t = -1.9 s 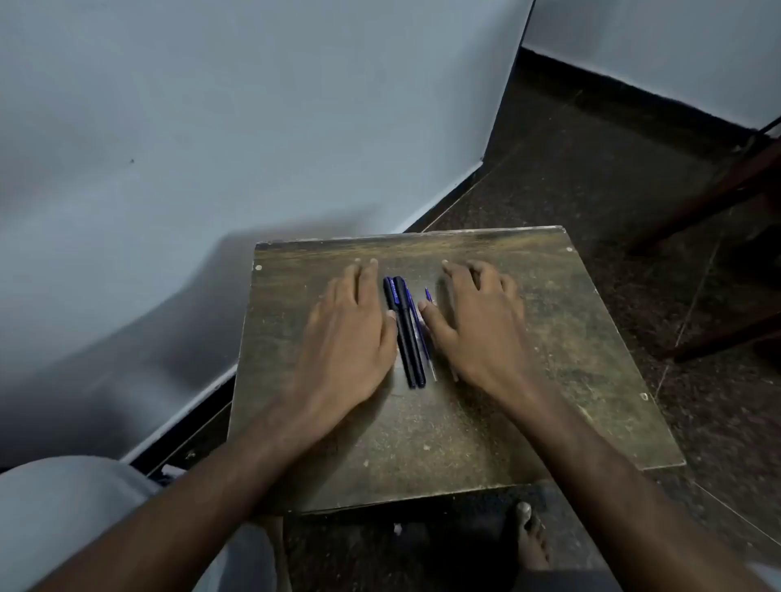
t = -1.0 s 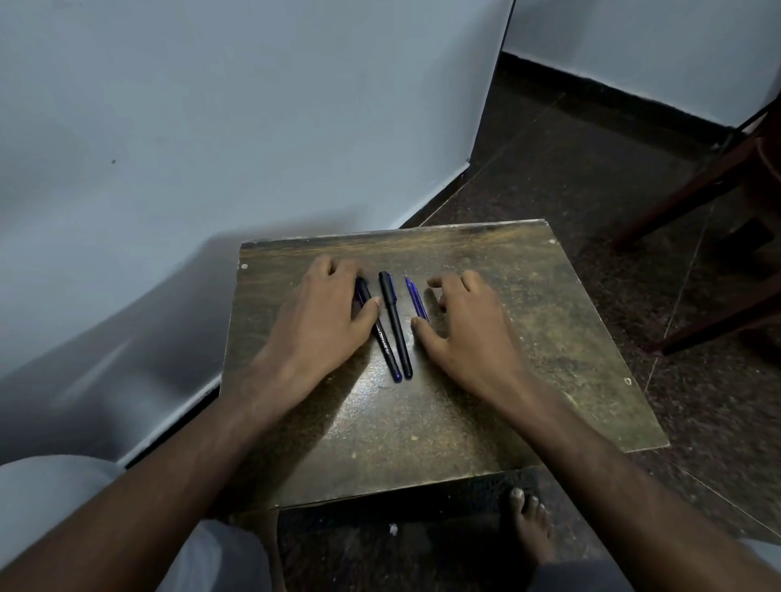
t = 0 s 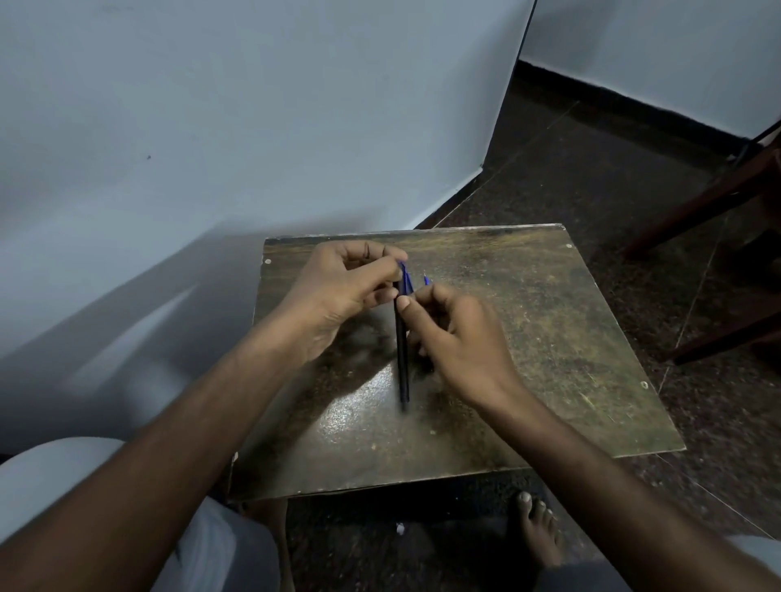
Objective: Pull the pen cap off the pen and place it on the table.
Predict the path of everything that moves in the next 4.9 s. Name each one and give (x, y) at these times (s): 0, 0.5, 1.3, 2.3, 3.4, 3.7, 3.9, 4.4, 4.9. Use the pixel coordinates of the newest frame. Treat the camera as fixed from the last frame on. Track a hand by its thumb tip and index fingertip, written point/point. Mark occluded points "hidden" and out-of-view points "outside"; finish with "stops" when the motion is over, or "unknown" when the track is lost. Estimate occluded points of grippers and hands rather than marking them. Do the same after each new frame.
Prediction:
black pen barrel: (403, 342) (434, 303) (470, 342) (432, 324) (436, 329) (434, 329) (428, 328) (430, 337) (440, 359)
black pen cap with blue clip: (403, 277) (422, 264) (372, 295) hidden (389, 311) stops
black pen grip with blue tip: hidden hidden (464, 287) (419, 264) (422, 270) (420, 270) (415, 268) (414, 271) (347, 234)
left hand: (396, 273)/(405, 267) (416, 269)/(416, 265) (385, 288)/(367, 292) (411, 257)/(431, 264) (413, 261)/(431, 262) (411, 260)/(428, 262) (410, 261)/(426, 260) (417, 257)/(419, 269) (353, 212)/(351, 233)
right hand: (403, 299)/(404, 316) (423, 283)/(409, 315) (461, 312)/(443, 321) (428, 301)/(407, 314) (421, 313)/(422, 317) (421, 312)/(424, 311) (429, 301)/(413, 311) (416, 316)/(420, 320) (407, 335)/(430, 334)

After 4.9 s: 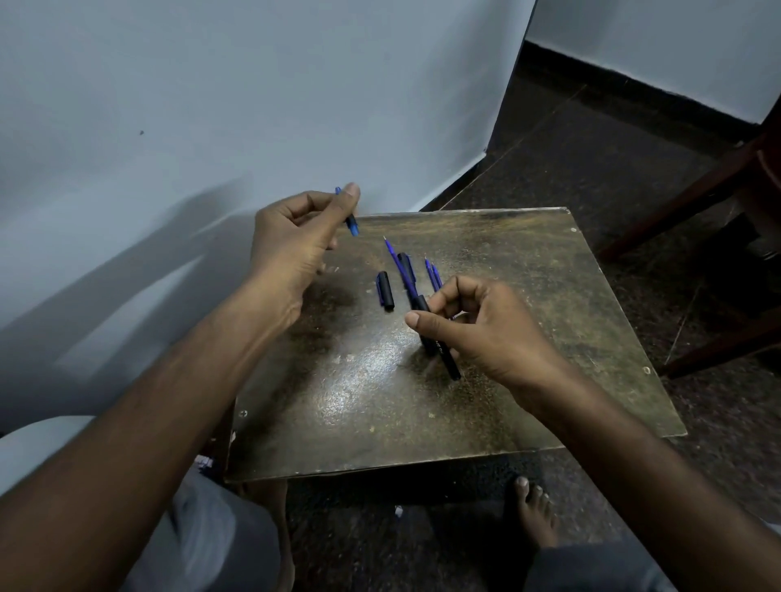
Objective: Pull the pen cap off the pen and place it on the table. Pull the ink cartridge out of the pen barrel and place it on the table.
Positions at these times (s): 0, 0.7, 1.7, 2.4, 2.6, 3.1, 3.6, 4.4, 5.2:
black pen barrel: (441, 342) (443, 336) (483, 323) (537, 344) (519, 345) (434, 345) (405, 305) (403, 301) (411, 303)
black pen grip with blue tip: (347, 212) (366, 287) (366, 287) (366, 287) (366, 287) hidden hidden hidden hidden
blue ink cartridge: (400, 269) (411, 262) (406, 251) (523, 282) (509, 271) stops
blue ink cartridge: (437, 276) (437, 276) (437, 276) (437, 276) (437, 276) (437, 276) (437, 276) (462, 307) (460, 295)
left hand: (353, 191)/(351, 212) (374, 248)/(347, 258) (398, 225)/(395, 241) (519, 252)/(493, 266) (517, 235)/(488, 257) (451, 327)/(432, 325) (416, 310)/(402, 300) (413, 305)/(398, 294) (422, 308)/(410, 299)
right hand: (408, 317)/(431, 317) (416, 307)/(433, 312) (463, 293)/(479, 301) (509, 322)/(538, 327) (495, 320)/(521, 323) (427, 317)/(447, 320) (468, 291)/(477, 299) (470, 311)/(475, 314) (466, 315)/(482, 328)

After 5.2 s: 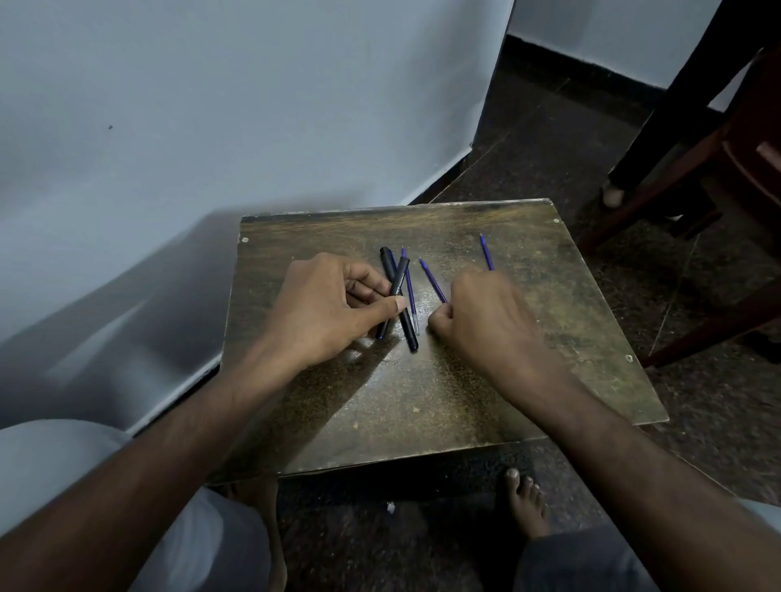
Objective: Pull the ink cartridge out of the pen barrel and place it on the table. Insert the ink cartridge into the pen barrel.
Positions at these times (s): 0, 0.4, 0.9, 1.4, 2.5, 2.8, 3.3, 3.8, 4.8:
black pen barrel: (393, 297) (400, 295) (407, 298) (400, 287) (331, 227) (328, 221) (380, 262) (381, 266) (380, 269)
black pen grip with blue tip: hidden hidden hidden hidden (340, 284) (342, 260) (454, 181) (449, 186) (438, 199)
blue ink cartridge: (437, 286) (445, 247) (480, 207) (428, 221) (321, 170) (315, 159) (404, 220) (404, 222) (402, 231)
left hand: (404, 302)/(392, 293) (412, 300)/(398, 291) (418, 306)/(410, 292) (410, 293)/(404, 282) (337, 229)/(329, 224) (333, 222)/(324, 217) (385, 276)/(384, 258) stops
right hand: (450, 308)/(464, 321) (445, 270)/(456, 259) (455, 231)/(453, 235) (424, 248)/(423, 248) (328, 288)/(355, 288) (342, 264)/(355, 277) (449, 190)/(465, 169) (448, 191)/(462, 175) (437, 201)/(452, 189)

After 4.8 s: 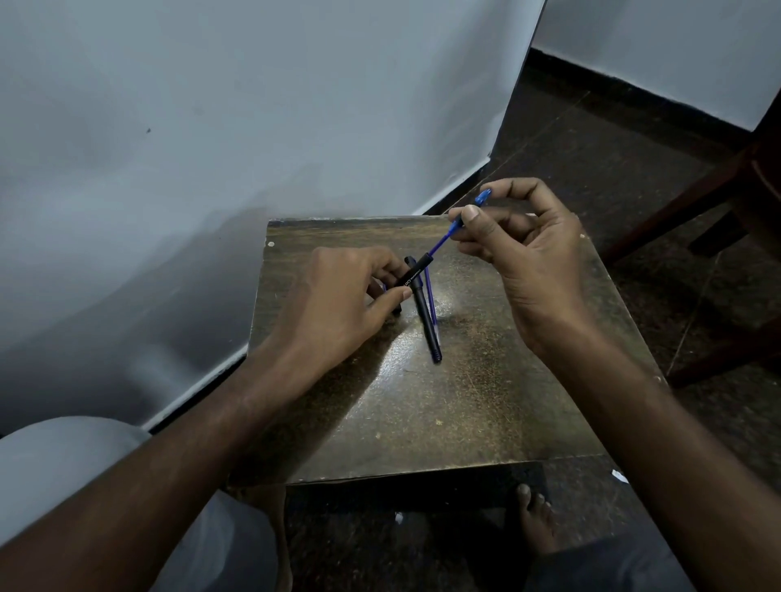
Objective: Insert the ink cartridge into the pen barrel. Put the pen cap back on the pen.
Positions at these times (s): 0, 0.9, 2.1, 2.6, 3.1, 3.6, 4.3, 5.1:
black pen barrel: (408, 278) (417, 270) (419, 264) (415, 263) (417, 258) (411, 264) (363, 239) (411, 263)
black pen cap with blue clip: (397, 308) (397, 308) (397, 308) (397, 308) (397, 308) (397, 308) (385, 292) (501, 194)
black pen grip with blue tip: (470, 211) (455, 223) (450, 229) (444, 229) (448, 220) (434, 232) (380, 197) (440, 235)
left hand: (411, 290)/(408, 269) (420, 279)/(418, 260) (417, 279)/(417, 261) (412, 275)/(415, 262) (410, 271)/(424, 262) (417, 276)/(417, 273) (370, 246)/(368, 237) (409, 271)/(417, 252)
right hand: (471, 214)/(484, 201) (453, 221)/(447, 226) (466, 213)/(459, 220) (461, 218)/(434, 210) (466, 213)/(441, 208) (452, 212)/(443, 213) (379, 295)/(388, 291) (499, 194)/(524, 182)

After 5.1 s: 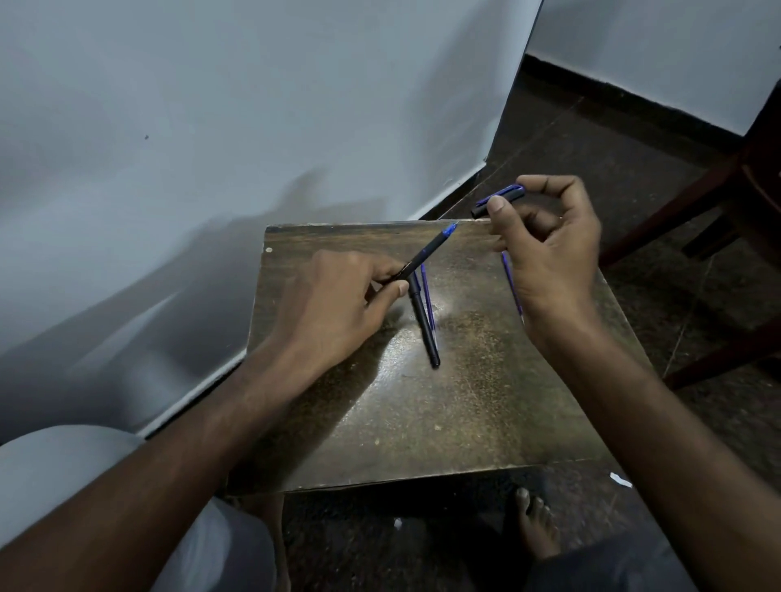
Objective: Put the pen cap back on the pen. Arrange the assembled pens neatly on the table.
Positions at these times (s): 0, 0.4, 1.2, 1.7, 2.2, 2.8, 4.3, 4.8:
black pen barrel: (409, 269) (409, 272) (411, 282) (364, 298) (392, 301) (379, 306) (367, 310) (367, 310)
black pen cap with blue clip: (498, 200) (473, 213) (429, 246) (360, 260) (385, 262) (370, 267) hidden hidden
black pen barrel: (422, 320) (422, 320) (422, 320) (422, 320) (422, 320) (424, 317) (396, 266) (373, 312)
black pen cap with blue clip: (412, 282) (412, 282) (412, 282) (412, 282) (412, 282) (412, 279) (431, 221) (400, 298)
black pen grip with blue tip: hidden hidden hidden hidden hidden hidden (408, 248) (381, 253)
left hand: (407, 276)/(415, 257) (408, 278)/(415, 256) (421, 289)/(425, 277) (383, 296)/(361, 284) (404, 297)/(385, 283) (390, 267)/(363, 267) (393, 233)/(418, 270) (369, 256)/(394, 272)
right hand: (496, 201)/(520, 189) (469, 218)/(489, 204) (441, 227)/(446, 223) (485, 216)/(482, 217) (437, 266)/(442, 274) (408, 311)/(434, 317) (441, 215)/(438, 227) (398, 277)/(418, 296)

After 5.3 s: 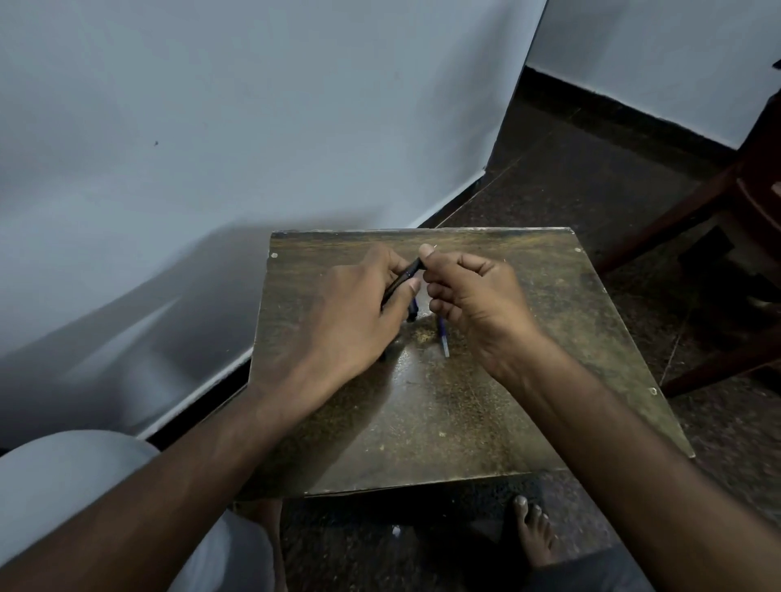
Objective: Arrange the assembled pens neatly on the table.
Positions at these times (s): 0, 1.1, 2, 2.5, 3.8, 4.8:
black pen barrel: (392, 290) (408, 289) (404, 287) (400, 289) (375, 310) (407, 296)
black pen grip with blue tip: (412, 269) (425, 258) (425, 247) (418, 247) (404, 318) (408, 332)
left hand: (414, 275)/(408, 275) (411, 273)/(432, 300) (409, 269)/(434, 298) (405, 266)/(434, 295) (374, 240)/(395, 258) (421, 262)/(437, 303)
right hand: (422, 254)/(421, 274) (429, 244)/(429, 249) (417, 249)/(416, 271) (422, 244)/(406, 259) (394, 329)/(422, 326) (463, 252)/(460, 257)

